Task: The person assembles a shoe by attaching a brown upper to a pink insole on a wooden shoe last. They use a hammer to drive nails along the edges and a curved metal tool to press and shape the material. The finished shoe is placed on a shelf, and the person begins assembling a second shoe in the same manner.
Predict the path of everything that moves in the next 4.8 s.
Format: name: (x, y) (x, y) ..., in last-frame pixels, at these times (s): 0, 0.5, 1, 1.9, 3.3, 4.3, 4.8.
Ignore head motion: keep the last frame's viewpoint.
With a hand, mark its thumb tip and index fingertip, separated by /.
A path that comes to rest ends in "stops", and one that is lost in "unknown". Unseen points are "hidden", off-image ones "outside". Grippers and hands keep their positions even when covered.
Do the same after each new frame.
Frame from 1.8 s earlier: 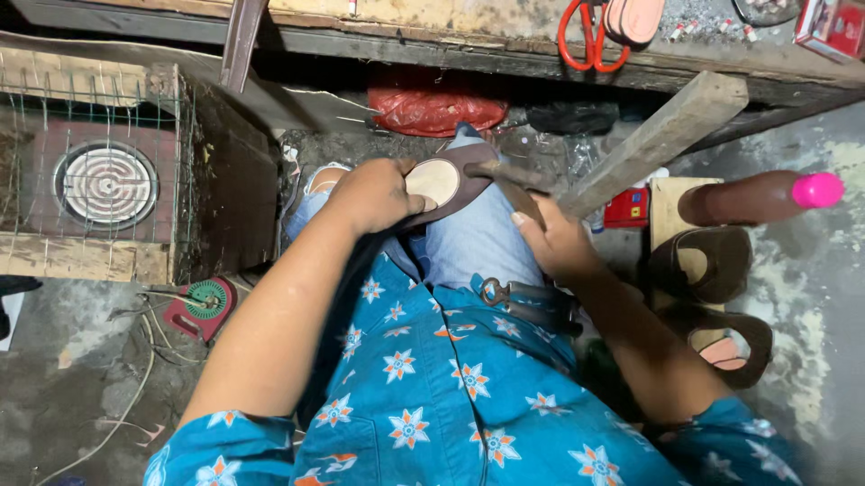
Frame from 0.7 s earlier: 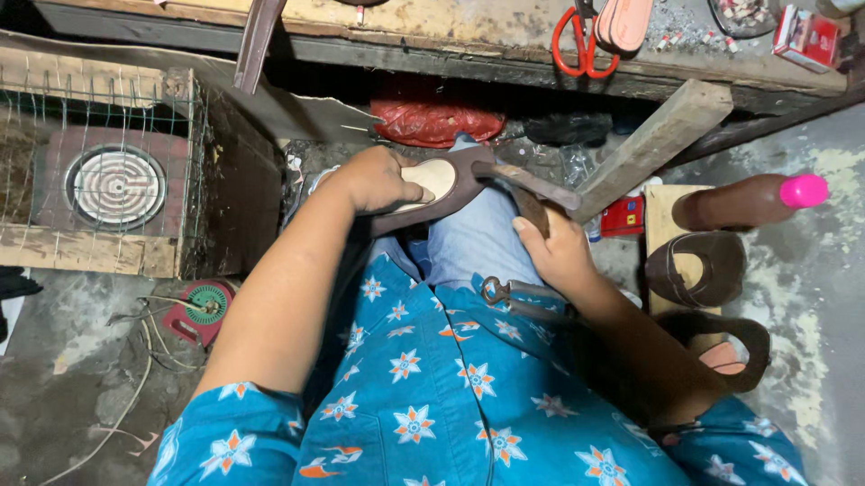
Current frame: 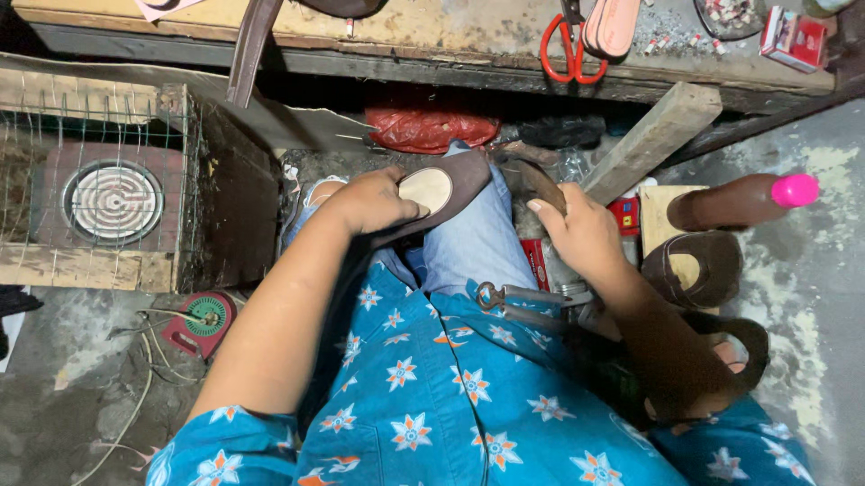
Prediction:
brown shoe on wooden last: (424, 196) (426, 194) (412, 187) (404, 187) (402, 208) stops
wooden-handled hammer: (541, 186) (526, 193) (543, 181) (496, 205) (471, 182) (447, 207) (526, 200)
left hand: (422, 213)/(406, 181) (422, 213)/(408, 192) (409, 215)/(403, 163) (400, 210)/(393, 155) (404, 244)/(386, 183) (398, 243)/(384, 187) (396, 246)/(383, 190)
right hand: (535, 208)/(554, 200) (521, 211)/(541, 203) (536, 201)/(544, 184) (497, 225)/(503, 194) (493, 212)/(498, 167) (482, 230)/(483, 187) (538, 220)/(547, 175)

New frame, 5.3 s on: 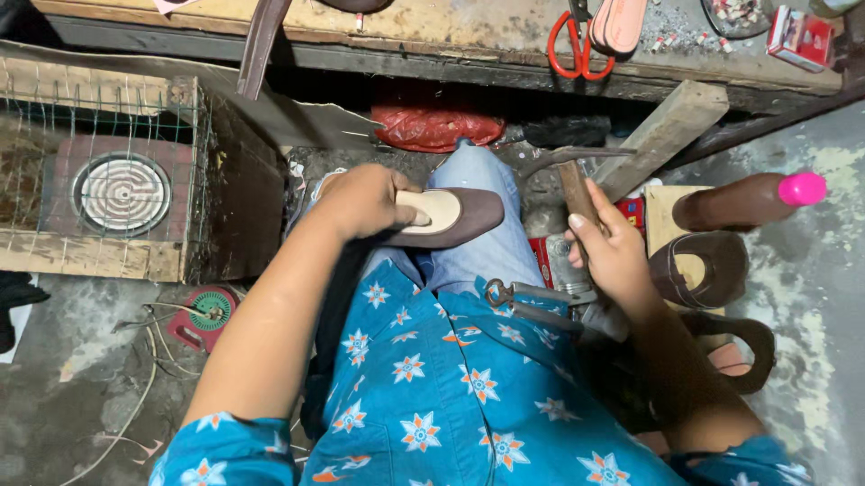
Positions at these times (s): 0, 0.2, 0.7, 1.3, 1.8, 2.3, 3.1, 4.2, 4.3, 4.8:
brown shoe on wooden last: (422, 216) (421, 182) (418, 182) (417, 180) (417, 177) (285, 160) (336, 139) (225, 166) (233, 170) (250, 179)
wooden-handled hammer: (577, 194) (571, 199) (516, 202) (563, 196) (532, 82) (520, 23) (532, 23) stops
grey-handled metal pincers: (527, 301) (527, 301) (527, 301) (527, 301) (527, 301) (527, 301) hidden (406, 224) (354, 235) (281, 233)
left hand: (420, 225)/(416, 184) (419, 158)/(409, 144) (408, 155)/(398, 144) (406, 153)/(399, 142) (429, 203)/(424, 146) (267, 142)/(258, 111) (321, 139)/(302, 92) (132, 98)/(204, 88) (159, 104)/(225, 97) (203, 125)/(255, 114)
right hand: (575, 221)/(587, 183) (563, 224)/(580, 184) (518, 227)/(528, 188) (557, 220)/(577, 176) (539, 125)/(548, 82) (533, 57)/(540, 19) (399, 172)/(368, 173) (427, 261)/(426, 241) (382, 263)/(364, 248) (311, 233)/(290, 237)

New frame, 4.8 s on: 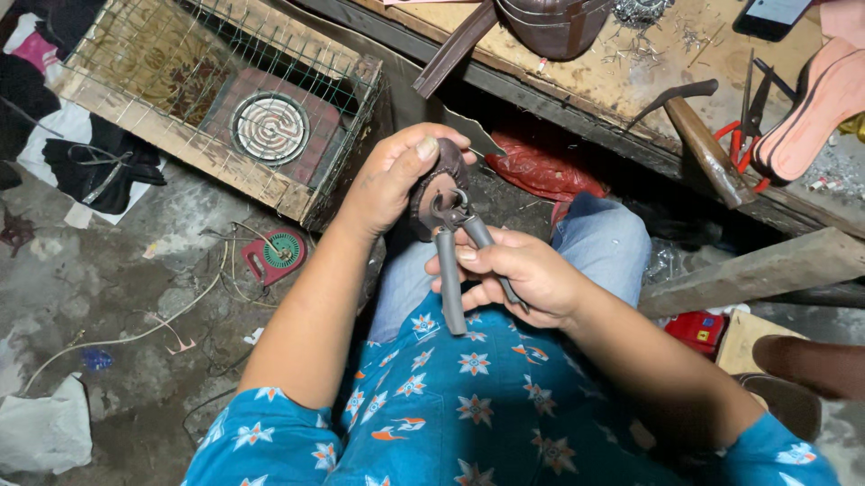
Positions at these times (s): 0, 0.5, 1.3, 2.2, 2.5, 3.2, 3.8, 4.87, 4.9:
brown shoe on wooden last: (437, 192) (456, 206) (418, 166) (395, 156) (409, 173) (415, 190) (426, 212) (508, 208) (514, 208)
grey-handled metal pincers: (465, 250) (484, 276) (501, 265) (608, 64) (606, 86) stops
left hand: (430, 142)/(462, 143) (461, 182)/(480, 180) (389, 103)/(424, 109) (346, 109)/(357, 96) (344, 124)/(382, 106) (366, 168)/(437, 167) (382, 187)/(440, 185) (480, 167)/(462, 149) (494, 165)/(477, 150)
right hand: (465, 252)/(439, 246) (474, 260)/(449, 257) (488, 249)/(473, 256) (579, 81)/(628, 51) (507, 149)/(476, 167) (492, 229)/(475, 229) (476, 251)/(459, 224) (564, 211)/(562, 182) (570, 206)/(569, 180)

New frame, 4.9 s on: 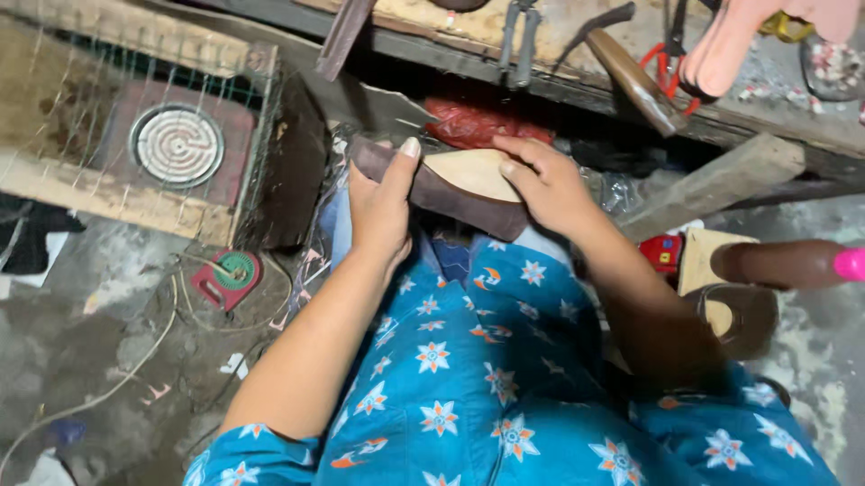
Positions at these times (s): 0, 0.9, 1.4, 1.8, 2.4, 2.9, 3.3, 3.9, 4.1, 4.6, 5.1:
brown shoe on wooden last: (443, 186) (466, 187) (456, 195) (438, 192) (386, 229) (371, 241) (379, 241) (385, 245) stops
brown leather strap: (343, 35) (343, 35) (343, 35) (343, 35) (343, 35) (343, 35) (343, 35) (370, 15) (381, 25) (381, 44) (368, 120)
left hand: (412, 145)/(392, 130) (454, 157)/(428, 148) (476, 175)/(432, 174) (350, 134)/(395, 136) (333, 155)/(379, 161) (334, 174)/(344, 162) (350, 155)/(350, 149) (351, 44)/(353, 47) (359, 53)/(357, 58) (346, 24)/(340, 24) (346, 97)/(359, 105)
right hand: (505, 169)/(500, 140) (490, 157)/(486, 160) (484, 166)/(492, 182) (516, 180)/(468, 195) (447, 245)/(411, 223) (417, 291)/(402, 256) (423, 266)/(412, 259) (361, 54)/(363, 65) (374, 66)/(380, 75) (400, 109)/(395, 112) (428, 204)/(424, 194)

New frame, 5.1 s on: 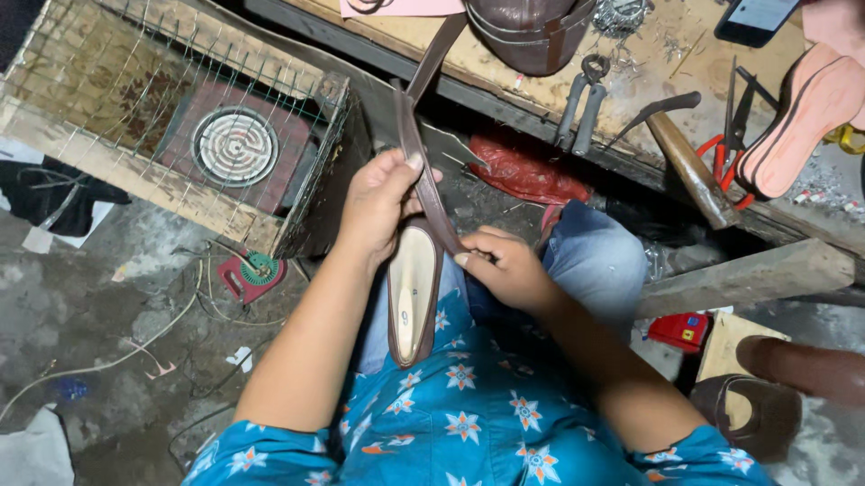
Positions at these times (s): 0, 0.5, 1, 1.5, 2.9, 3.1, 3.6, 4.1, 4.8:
brown shoe on wooden last: (414, 290) (414, 290) (414, 290) (414, 290) (487, 309) (485, 277) (510, 267) (483, 261) (481, 262)
brown leather strap: (423, 175) (442, 201) (442, 246) (410, 261) (481, 338) (484, 299) (493, 284) (493, 278) (492, 275)
left hand: (408, 155)/(418, 163) (429, 244)/(430, 227) (359, 270)/(355, 281) (366, 285)/(371, 288) (455, 318)/(502, 318) (451, 302)/(465, 260) (497, 296)/(494, 231) (494, 292)/(467, 228) (491, 290)/(481, 239)
right hand: (465, 262)/(462, 250) (453, 254)/(448, 247) (494, 231)/(499, 221) (456, 290)/(446, 285) (524, 337)/(507, 317) (524, 350)/(516, 291) (504, 318)/(490, 308) (497, 242)/(491, 232) (504, 255)/(491, 246)

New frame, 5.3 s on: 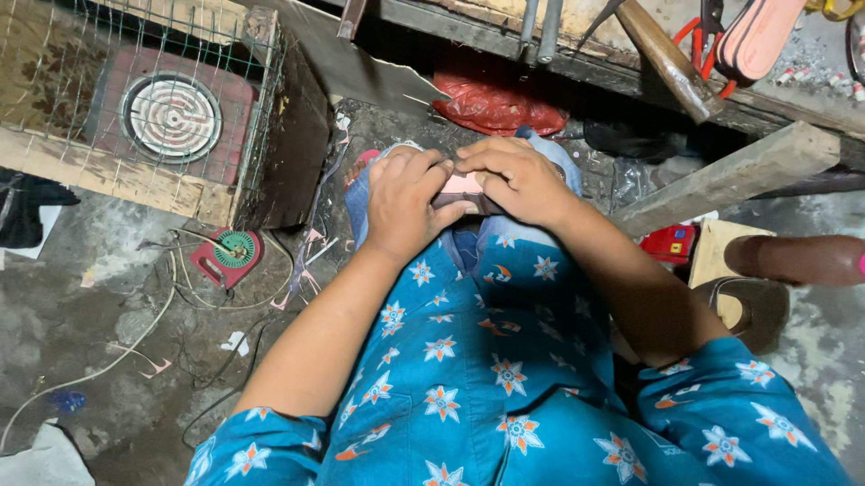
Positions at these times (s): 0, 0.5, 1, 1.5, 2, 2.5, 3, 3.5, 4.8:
brown shoe on wooden last: (461, 186) (461, 185) (471, 188) (472, 187) (469, 187) (472, 190) (486, 189) (472, 190) (474, 184)
wooden-handled hammer: (662, 51) (662, 51) (662, 51) (662, 51) (662, 51) (662, 51) (644, 31) (554, 176) (535, 225)
left hand: (466, 212)/(451, 169) (468, 210)/(452, 170) (476, 207)/(468, 183) (468, 201)/(457, 195) (462, 198)/(449, 172) (460, 202)/(450, 172) (460, 202)/(454, 176) (461, 202)/(449, 166) (457, 228)/(450, 154)
right hand: (487, 181)/(466, 168) (485, 173)/(467, 166) (483, 179)/(468, 172) (488, 179)/(467, 172) (486, 193)/(467, 173) (477, 200)/(469, 180) (621, 92)/(640, 52) (553, 208)/(569, 180) (546, 266)/(547, 222)

